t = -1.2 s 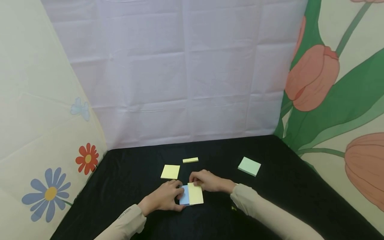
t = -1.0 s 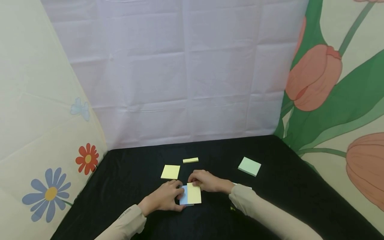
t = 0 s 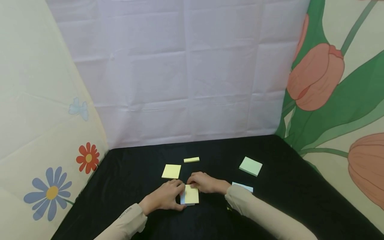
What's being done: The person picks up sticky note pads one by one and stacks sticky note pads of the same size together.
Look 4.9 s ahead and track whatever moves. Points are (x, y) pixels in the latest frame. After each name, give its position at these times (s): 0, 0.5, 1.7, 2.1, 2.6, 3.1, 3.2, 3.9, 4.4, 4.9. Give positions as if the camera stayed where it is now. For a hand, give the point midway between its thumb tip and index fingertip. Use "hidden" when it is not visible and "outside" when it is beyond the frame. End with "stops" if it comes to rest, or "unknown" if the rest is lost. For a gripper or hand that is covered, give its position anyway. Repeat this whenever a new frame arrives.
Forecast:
left hand: (192, 201) (193, 199) (193, 199) (193, 200) (193, 200) (193, 200) (193, 200) (193, 201) (195, 197) (195, 194)
right hand: (196, 186) (196, 187) (194, 187) (194, 187) (194, 186) (195, 185) (195, 185) (200, 184) (203, 184) (205, 184)

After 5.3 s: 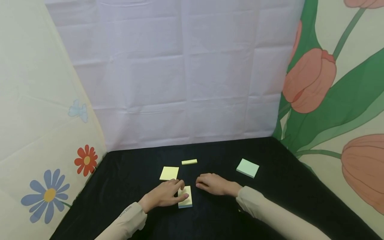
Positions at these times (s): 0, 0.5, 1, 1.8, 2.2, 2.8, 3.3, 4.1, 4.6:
left hand: (193, 194) (192, 192) (188, 189) (186, 184) (187, 181) (187, 175) (187, 173) (187, 170) (188, 169)
right hand: (204, 187) (207, 187) (209, 186) (219, 188) (224, 190) (230, 191) (234, 191) (240, 193) (245, 190)

